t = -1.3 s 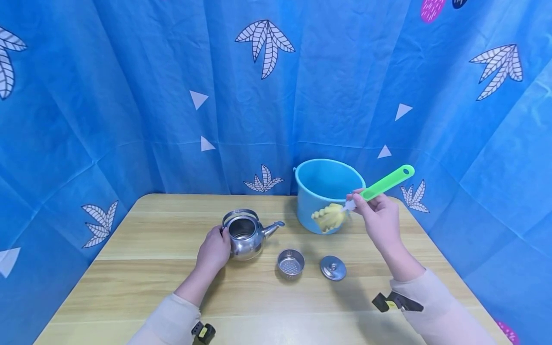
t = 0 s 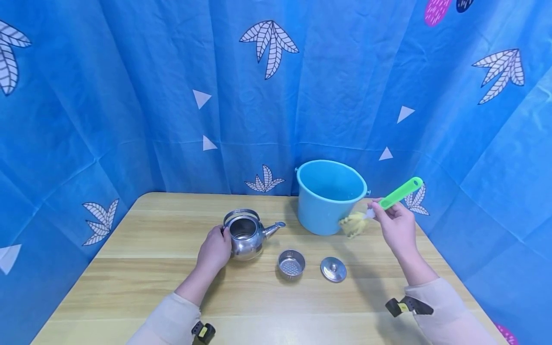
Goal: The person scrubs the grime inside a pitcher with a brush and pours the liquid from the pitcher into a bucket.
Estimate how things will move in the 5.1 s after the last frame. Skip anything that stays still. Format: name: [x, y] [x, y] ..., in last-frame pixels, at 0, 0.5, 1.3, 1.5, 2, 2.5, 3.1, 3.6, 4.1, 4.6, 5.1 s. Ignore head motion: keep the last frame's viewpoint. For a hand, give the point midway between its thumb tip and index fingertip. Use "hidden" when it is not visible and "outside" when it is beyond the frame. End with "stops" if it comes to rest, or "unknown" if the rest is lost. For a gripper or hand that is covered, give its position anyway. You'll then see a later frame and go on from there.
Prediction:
sponge brush with green handle: [380, 207] [381, 210] [380, 212] [379, 213] [379, 215] [380, 218] [378, 219] [378, 220] [378, 221] [375, 225] [375, 230]
right hand: [371, 203] [373, 206] [373, 209] [372, 211] [372, 214] [373, 217] [371, 218] [372, 220] [371, 222] [368, 226] [369, 231]

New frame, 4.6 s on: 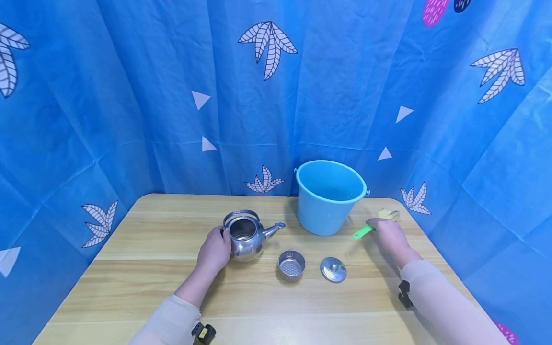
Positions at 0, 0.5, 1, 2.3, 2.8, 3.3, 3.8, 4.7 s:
sponge brush with green handle: [375, 225] [374, 230] [373, 234] stops
right hand: [368, 226] [369, 231] [367, 236] [365, 238] [366, 239] [372, 232] [368, 233] [343, 230]

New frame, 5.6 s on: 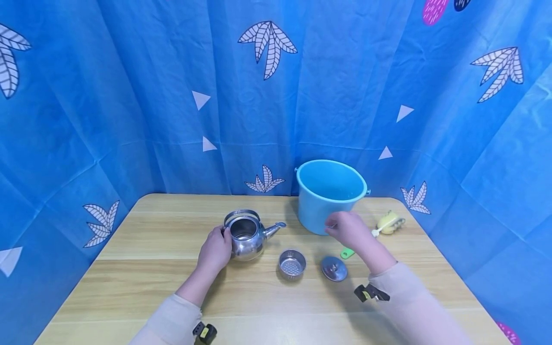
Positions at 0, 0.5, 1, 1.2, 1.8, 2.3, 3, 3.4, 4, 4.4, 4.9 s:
right hand: [322, 230] [309, 229] [296, 228] [291, 228] [281, 223] [276, 224] [269, 229] [267, 230] stops

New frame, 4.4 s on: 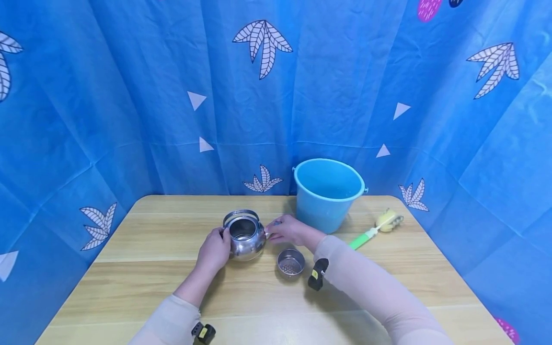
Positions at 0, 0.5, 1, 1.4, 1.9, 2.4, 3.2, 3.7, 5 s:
stainless steel teapot pitcher: [245, 238] [246, 237] [246, 237] [249, 235] [253, 232] [261, 225] [273, 209] [279, 198] [298, 171]
left hand: [218, 230] [219, 230] [220, 230] [223, 228] [228, 224] [236, 217] [249, 199] [256, 186] [276, 159]
right hand: [262, 232] [261, 231] [262, 231] [264, 230] [269, 227] [278, 221] [292, 206] [299, 195] [318, 169]

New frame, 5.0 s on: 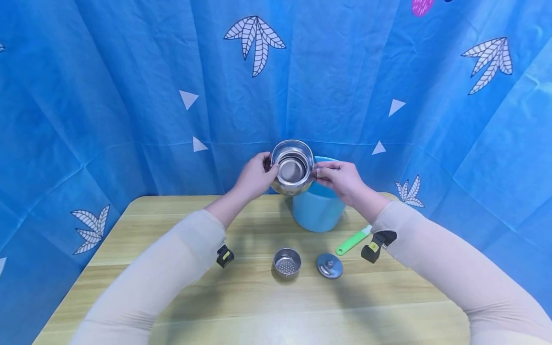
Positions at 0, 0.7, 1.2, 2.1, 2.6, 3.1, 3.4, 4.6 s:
stainless steel teapot pitcher: [292, 170] [303, 164] [308, 161] [313, 160] [314, 159] [315, 157] stops
left hand: [271, 158] [281, 154] [286, 154] [291, 157] [295, 159] [296, 159] [297, 162] [296, 157]
right hand: [313, 168] [324, 162] [329, 160] [334, 159] [336, 158] stops

